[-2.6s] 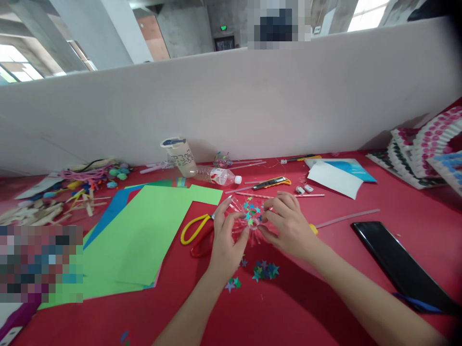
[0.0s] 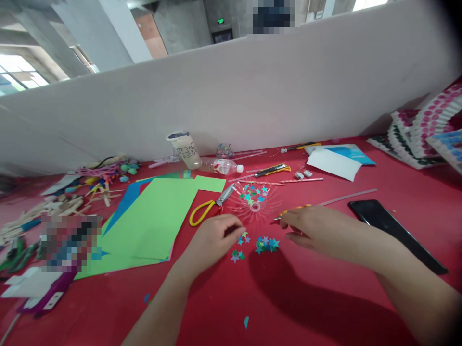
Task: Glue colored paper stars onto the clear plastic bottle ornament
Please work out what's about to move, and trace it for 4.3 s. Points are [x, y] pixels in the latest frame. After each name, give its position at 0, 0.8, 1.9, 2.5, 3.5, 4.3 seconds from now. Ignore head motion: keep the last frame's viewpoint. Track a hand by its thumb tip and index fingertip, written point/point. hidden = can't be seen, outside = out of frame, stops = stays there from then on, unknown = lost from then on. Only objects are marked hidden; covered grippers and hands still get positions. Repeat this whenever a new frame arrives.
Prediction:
left hand: [243, 230]/[244, 236] [224, 221]/[227, 222] [230, 226]/[233, 228] [229, 227]/[234, 228] [229, 226]/[232, 227] [248, 234]/[251, 240]
right hand: [293, 228]/[290, 230] [263, 240]/[264, 244] [250, 241]/[250, 241] [246, 251]/[246, 251] [236, 245]/[238, 246] [257, 225]/[259, 235]

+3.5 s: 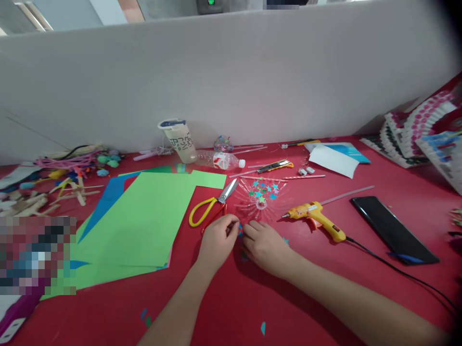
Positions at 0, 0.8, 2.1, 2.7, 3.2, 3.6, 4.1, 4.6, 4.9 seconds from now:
yellow hot glue gun: [313, 212] [313, 212] [309, 211] [348, 185] [327, 199] [338, 190] [331, 202] stops
small purple paper star: hidden [271, 233] [266, 183] [262, 179] [265, 181] [275, 187] [270, 182] stops
left hand: [237, 225]/[241, 226] [267, 235]/[268, 242] [268, 185]/[267, 189] [261, 180]/[260, 186] [263, 183]/[266, 190] [273, 190]/[277, 197] [266, 183]/[271, 188] stops
right hand: [244, 246]/[246, 246] [276, 225]/[279, 236] [310, 218]/[317, 220] [340, 206]/[338, 206] [309, 206]/[305, 217] [310, 200]/[307, 204] [309, 209]/[299, 210] [308, 211]/[302, 214] [307, 210]/[303, 215]

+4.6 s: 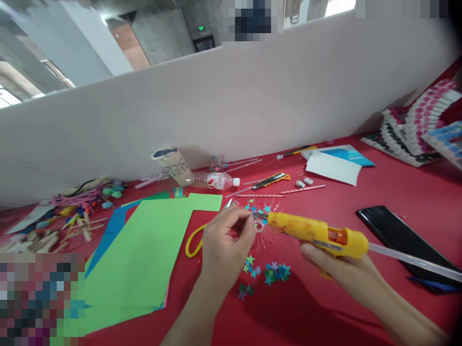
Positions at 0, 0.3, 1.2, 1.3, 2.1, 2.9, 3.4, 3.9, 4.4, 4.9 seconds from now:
yellow hot glue gun: [323, 235] [323, 235] [322, 237] [321, 237] [309, 210] [304, 208] stops
small purple paper star: [253, 215] [253, 216] [254, 216] [253, 215] [259, 218] [268, 230] [266, 222] [266, 223] [266, 225] [267, 228]
left hand: [249, 219]/[254, 227] [249, 219]/[253, 227] [250, 218]/[254, 225] [250, 219]/[255, 226] [257, 220]/[260, 229] [266, 230]/[268, 235] [261, 247]/[262, 230] [272, 253]/[263, 229] stops
right hand: [297, 247]/[295, 247] [297, 245]/[296, 247] [297, 245]/[301, 253] [295, 245]/[301, 251] [305, 215]/[318, 230] [281, 232]/[272, 231] [270, 220]/[272, 227] [269, 220]/[272, 226] [268, 222]/[270, 228] [270, 226]/[272, 231]

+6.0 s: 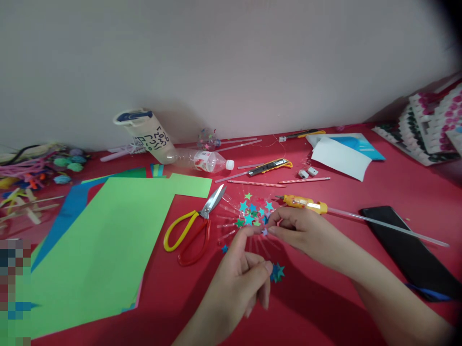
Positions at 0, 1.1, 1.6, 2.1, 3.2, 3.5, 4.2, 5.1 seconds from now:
clear plastic bottle ornament with stars: [255, 220] [254, 219] [254, 217] [255, 216] [255, 219] [253, 219] [269, 222] [267, 220]
left hand: [270, 260]/[264, 233] [262, 235]/[262, 233] [264, 232]/[262, 232] [265, 235]/[259, 233] [226, 218]/[225, 209] [227, 214]/[223, 203] [226, 215]/[229, 215] [245, 221]/[240, 214]
right hand: [271, 229]/[270, 235] [273, 229]/[267, 231] [267, 227]/[263, 230] [267, 232]/[265, 237] [283, 233]/[278, 238] [274, 230]/[270, 238] [310, 209]/[311, 217] [306, 208]/[295, 203]

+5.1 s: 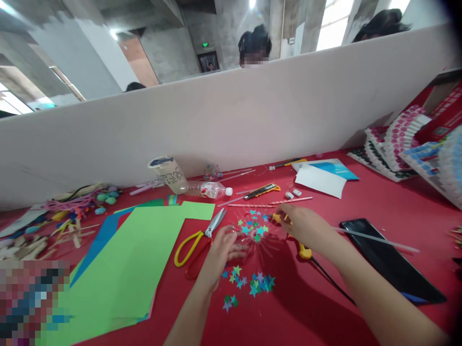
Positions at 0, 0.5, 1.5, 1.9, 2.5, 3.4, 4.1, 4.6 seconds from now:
clear plastic bottle ornament with stars: [255, 232] [254, 230] [254, 230] [258, 221] [259, 220] [263, 224] stops
left hand: [237, 232]/[236, 229] [240, 233]/[237, 229] [235, 219]/[247, 225] [229, 212]/[247, 210] [227, 216]/[239, 218] [230, 220]/[247, 218] stops
right hand: [284, 220]/[278, 217] [280, 223]/[264, 226] [267, 219]/[266, 223] [274, 210]/[270, 206] [281, 209]/[281, 204] [284, 210]/[280, 209] [285, 210]/[279, 209] [287, 214]/[280, 221]

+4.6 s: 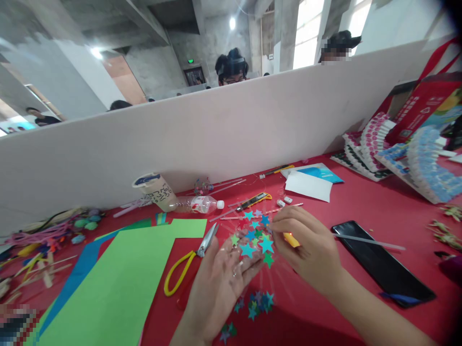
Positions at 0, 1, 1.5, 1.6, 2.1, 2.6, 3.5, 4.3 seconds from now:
clear plastic bottle ornament with stars: [256, 243] [246, 246] [242, 245] [243, 247] [241, 246] [236, 242] [240, 246] [235, 228]
left hand: [222, 238]/[238, 239] [208, 237]/[225, 230] [205, 234]/[223, 228] [204, 235]/[223, 230] [201, 233]/[221, 225] [211, 231]/[226, 229] [215, 229]/[231, 232] [227, 234]/[234, 227]
right hand: [277, 230]/[271, 238] [275, 238]/[267, 235] [274, 238]/[269, 241] [273, 238]/[269, 241] [280, 233]/[271, 233] [269, 223]/[265, 223] [257, 243]/[254, 234] [263, 225]/[258, 222]

